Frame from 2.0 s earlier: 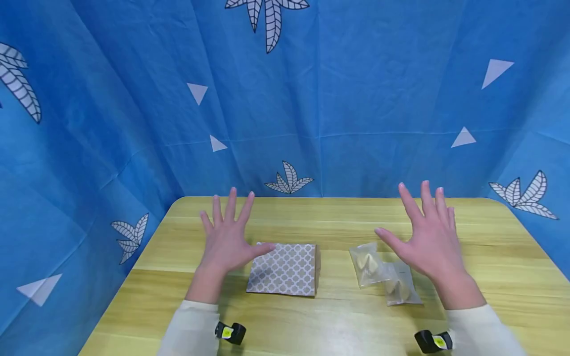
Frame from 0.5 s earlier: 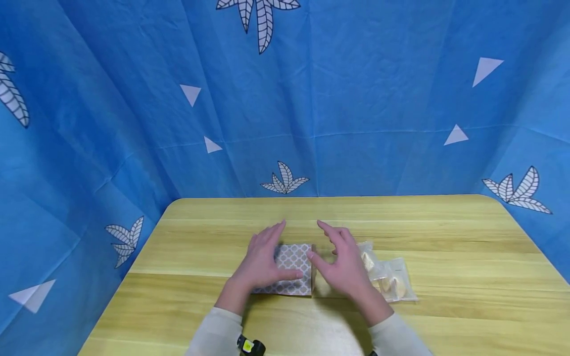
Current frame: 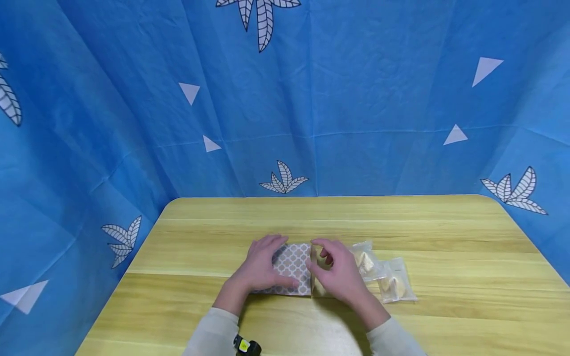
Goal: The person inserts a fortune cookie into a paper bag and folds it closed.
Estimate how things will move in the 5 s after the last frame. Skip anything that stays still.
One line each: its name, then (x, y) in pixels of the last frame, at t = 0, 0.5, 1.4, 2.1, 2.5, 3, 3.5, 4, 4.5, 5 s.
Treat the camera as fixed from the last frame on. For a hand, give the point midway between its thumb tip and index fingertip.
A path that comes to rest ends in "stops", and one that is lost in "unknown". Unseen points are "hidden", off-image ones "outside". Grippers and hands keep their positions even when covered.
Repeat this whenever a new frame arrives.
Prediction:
right hand: (311, 252) (314, 262) (314, 266) (309, 266) (307, 262) (309, 270) (308, 265) (312, 258) (305, 268) (307, 264)

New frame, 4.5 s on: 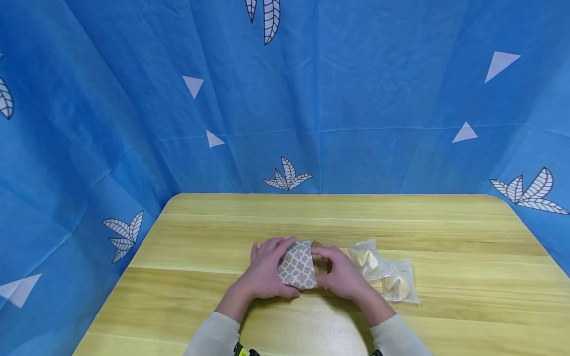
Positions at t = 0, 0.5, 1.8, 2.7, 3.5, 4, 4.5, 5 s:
right hand: (308, 267) (310, 263) (321, 251) (362, 246) (372, 256) stops

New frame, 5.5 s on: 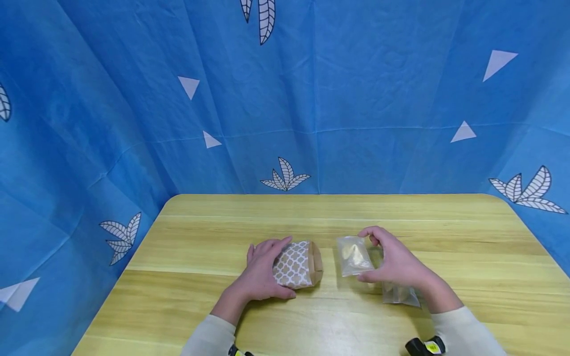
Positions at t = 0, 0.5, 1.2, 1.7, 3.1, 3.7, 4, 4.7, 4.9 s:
wrapped fortune cookie: (354, 255) (337, 260) (327, 263) (325, 261) (314, 266) (314, 264) (313, 264) hidden hidden
right hand: (358, 255) (342, 259) (332, 264) (329, 261) (324, 261) (314, 263) (319, 258) (311, 261) (308, 262)

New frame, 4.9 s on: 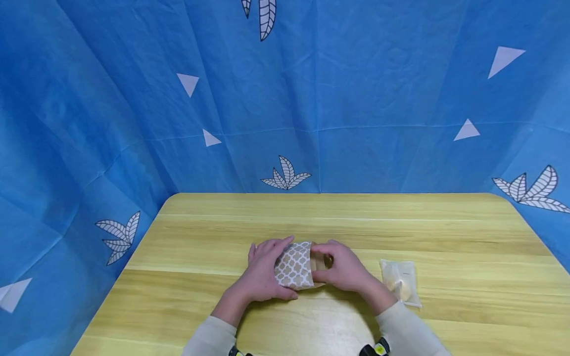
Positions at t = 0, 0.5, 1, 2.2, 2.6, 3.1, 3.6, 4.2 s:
right hand: (309, 262) (311, 262) (338, 255) (404, 276) (407, 280) stops

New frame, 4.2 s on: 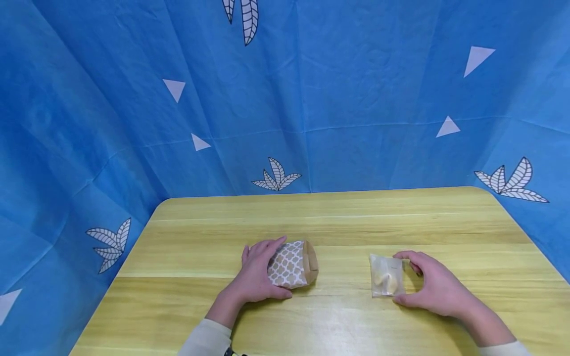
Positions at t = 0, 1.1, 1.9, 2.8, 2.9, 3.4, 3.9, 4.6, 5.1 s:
wrapped fortune cookie: (387, 276) (351, 267) (326, 264) (312, 264) stops
right hand: (392, 276) (358, 267) (332, 263) (319, 261) (317, 260) (324, 258) (319, 260) (311, 262) (308, 262)

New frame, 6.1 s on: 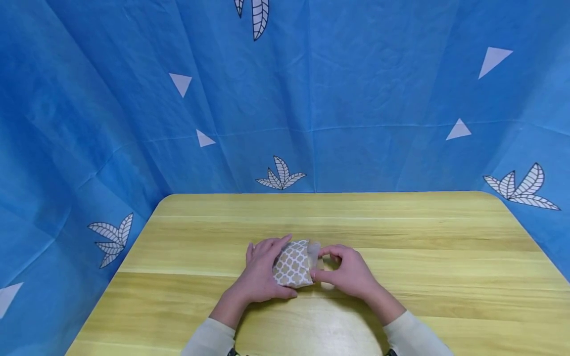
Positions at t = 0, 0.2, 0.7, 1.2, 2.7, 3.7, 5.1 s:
patterned paper bag: (289, 264) (289, 264) (289, 264) (289, 264) (290, 264) (294, 282) (311, 247)
wrapped fortune cookie: (313, 259) (312, 259) (312, 259) (313, 260) hidden hidden (315, 233)
right hand: (315, 265) (315, 264) (315, 264) (315, 266) (313, 259) (323, 259) (335, 238)

